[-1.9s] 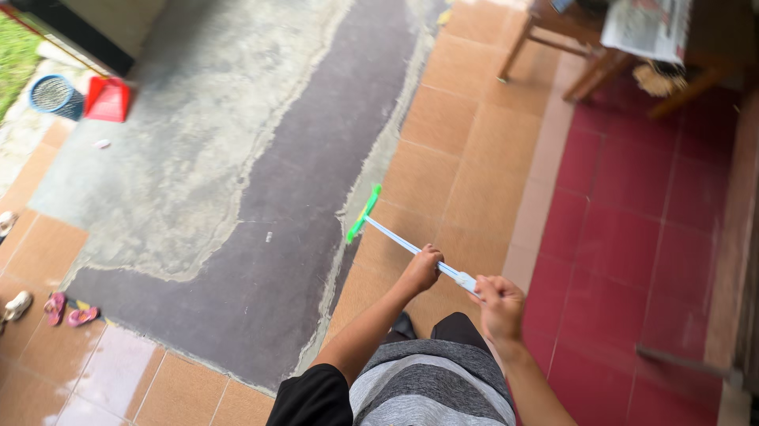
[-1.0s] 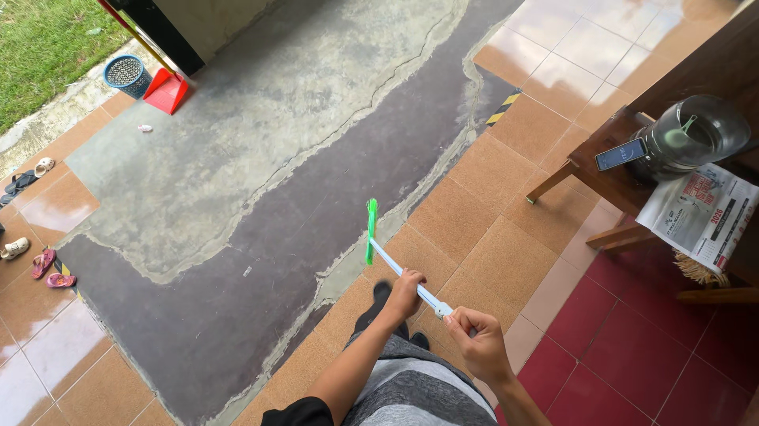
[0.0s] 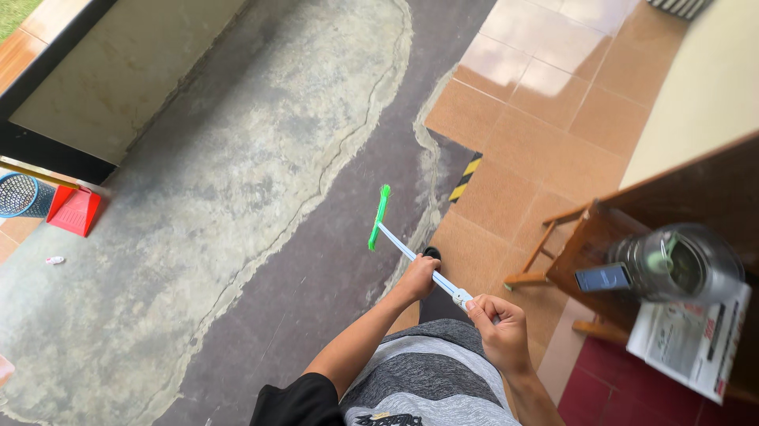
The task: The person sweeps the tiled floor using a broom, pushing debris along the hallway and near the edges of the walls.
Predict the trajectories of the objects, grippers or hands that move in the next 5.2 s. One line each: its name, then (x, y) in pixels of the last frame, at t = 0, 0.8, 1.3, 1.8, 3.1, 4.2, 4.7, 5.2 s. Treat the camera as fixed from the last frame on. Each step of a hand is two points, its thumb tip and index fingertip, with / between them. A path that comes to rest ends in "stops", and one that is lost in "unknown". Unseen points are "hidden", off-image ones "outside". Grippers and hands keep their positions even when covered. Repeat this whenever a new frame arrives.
green broom with pale blue handle: (403, 248) (421, 5) outside outside outside outside outside outside
left hand: (434, 278)/(435, 277) (444, 50)/(446, 48) outside outside outside outside outside outside
right hand: (468, 302)/(489, 325) outside outside outside outside outside outside outside

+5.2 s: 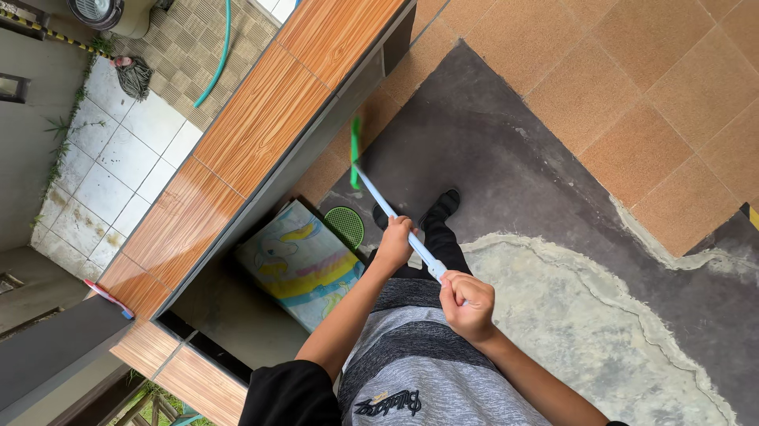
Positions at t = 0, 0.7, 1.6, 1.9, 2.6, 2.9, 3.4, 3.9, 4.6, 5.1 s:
green broom with pale blue handle: (382, 202) (457, 187) (482, 173) (437, 157) (522, 148) (497, 136) (579, 114) (549, 61) outside outside
left hand: (416, 233)/(411, 232) (477, 219)/(470, 220) (501, 212)/(493, 216) (465, 192)/(458, 197) (527, 191)/(520, 195) (504, 176)/(497, 178) (552, 176)/(550, 174) (531, 122)/(526, 124) (498, 85)/(495, 84) (592, 57)/(585, 57)
right hand: (444, 278)/(464, 303) (491, 256)/(510, 282) (518, 253)/(540, 276) (505, 227)/(514, 245) (583, 220)/(598, 246) (555, 191)/(569, 212) (622, 173)/(640, 201) (561, 93)/(573, 110) (565, 39)/(580, 59) outside/(702, 4)

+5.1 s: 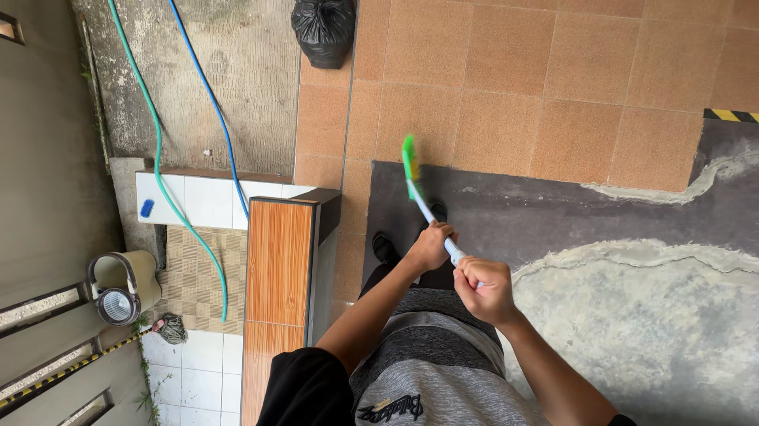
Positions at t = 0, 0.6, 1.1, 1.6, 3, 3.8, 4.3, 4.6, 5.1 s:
green broom with pale blue handle: (426, 211) (476, 179) (436, 132) (440, 78) outside outside outside outside outside
left hand: (455, 237)/(451, 237) (494, 216)/(490, 216) (458, 180)/(458, 178) (456, 133)/(454, 131) (465, 5)/(461, 9) outside outside outside outside
right hand: (456, 269)/(478, 286) (507, 216)/(525, 233) (495, 181)/(513, 190) (435, 110)/(452, 119) outside outside outside outside outside

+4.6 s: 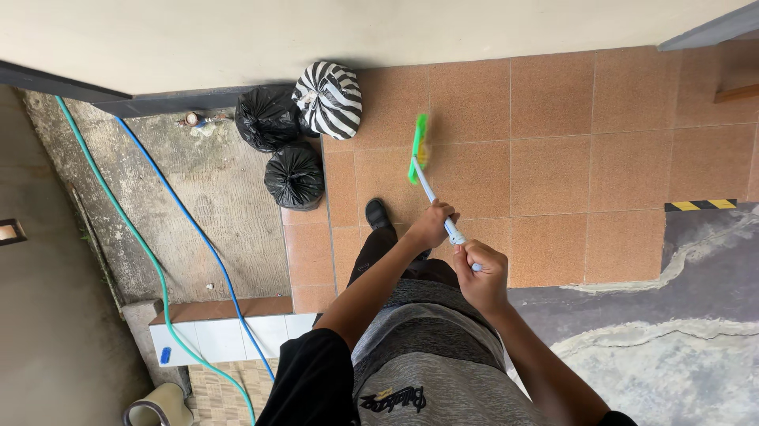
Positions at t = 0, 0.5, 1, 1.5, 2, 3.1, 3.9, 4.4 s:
green broom with pale blue handle: (428, 191) (422, 170) (414, 124) (492, 72) (574, 72) (558, 65) (596, 116) (605, 162)
left hand: (454, 222)/(451, 221) (449, 210)/(440, 212) (442, 162)/(435, 167) (503, 121)/(495, 124) (551, 139)/(538, 140) (515, 131)/(503, 129) (543, 168)/(533, 164) (558, 193)/(548, 188)
right hand: (456, 246)/(474, 268) (435, 216)/(448, 234) (434, 182)/(453, 198) (530, 113)/(541, 131) (603, 97)/(612, 124) (586, 108)/(599, 137) (612, 156)/(619, 184) (591, 170)/(592, 185)

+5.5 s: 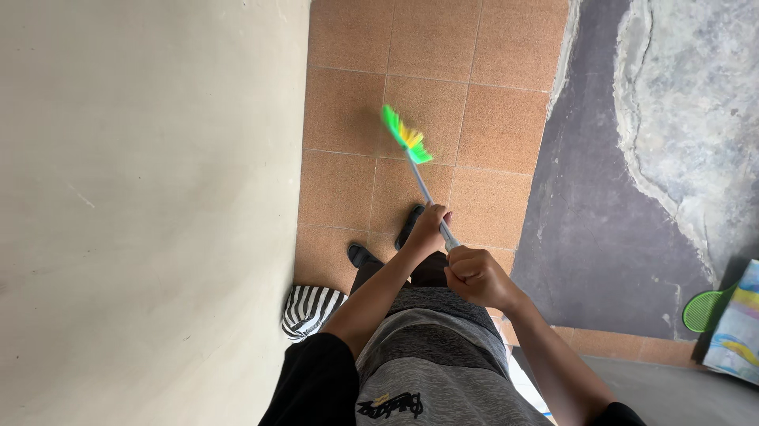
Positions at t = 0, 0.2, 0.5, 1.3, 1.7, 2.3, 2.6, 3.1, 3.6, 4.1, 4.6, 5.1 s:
green broom with pale blue handle: (423, 188) (387, 218) (404, 199) (334, 165) (354, 96) (318, 105) (310, 75) (299, 57) outside outside outside outside
left hand: (450, 216)/(445, 219) (426, 229)/(421, 234) (438, 218)/(433, 223) (380, 189)/(378, 191) (390, 146)/(386, 145) (365, 150)/(362, 148) (366, 118)/(362, 119) (359, 92)/(358, 91) (371, 52)/(371, 53) (399, 36)/(400, 35) (367, 11)/(364, 9) (443, 13)/(445, 5)
right hand: (446, 270)/(476, 281) (448, 261)/(479, 271) (449, 247)/(472, 257) (393, 185)/(412, 204) (361, 137)/(375, 160) (329, 137)/(338, 155) (331, 102)/(341, 128) (351, 62)/(356, 83) outside outside outside outside

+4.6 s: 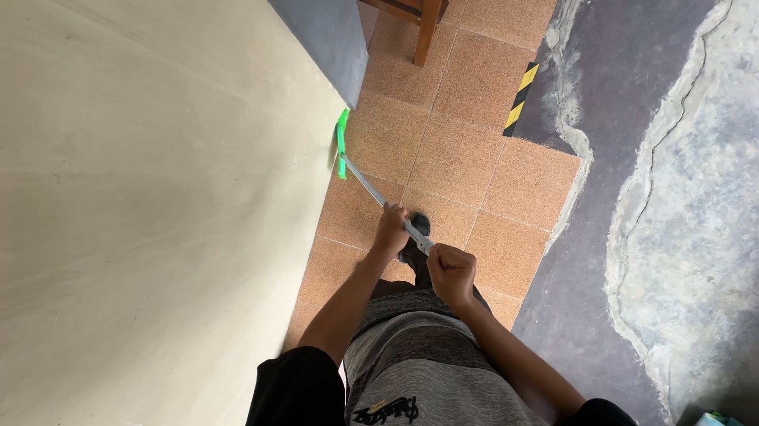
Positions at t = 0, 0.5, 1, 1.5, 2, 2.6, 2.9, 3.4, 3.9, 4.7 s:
green broom with pale blue handle: (374, 192) (471, 206) (432, 216) (515, 195) (513, 194) (520, 287) (507, 256) (498, 349) (499, 338) (473, 401)
left hand: (406, 224)/(404, 222) (470, 248)/(473, 244) (447, 251)/(445, 249) (503, 239)/(499, 241) (474, 234)/(479, 235) (458, 300)/(460, 299) (457, 265)/(459, 267) (428, 333)/(431, 338) (444, 322)/(448, 323) (423, 367)/(427, 360)
right hand: (433, 248)/(448, 275) (470, 275)/(494, 298) (484, 273)/(504, 286) (530, 288)/(555, 305) (497, 262)/(505, 274) (505, 326)/(487, 339) (489, 313)/(472, 326) outside (468, 386)/(451, 397) outside

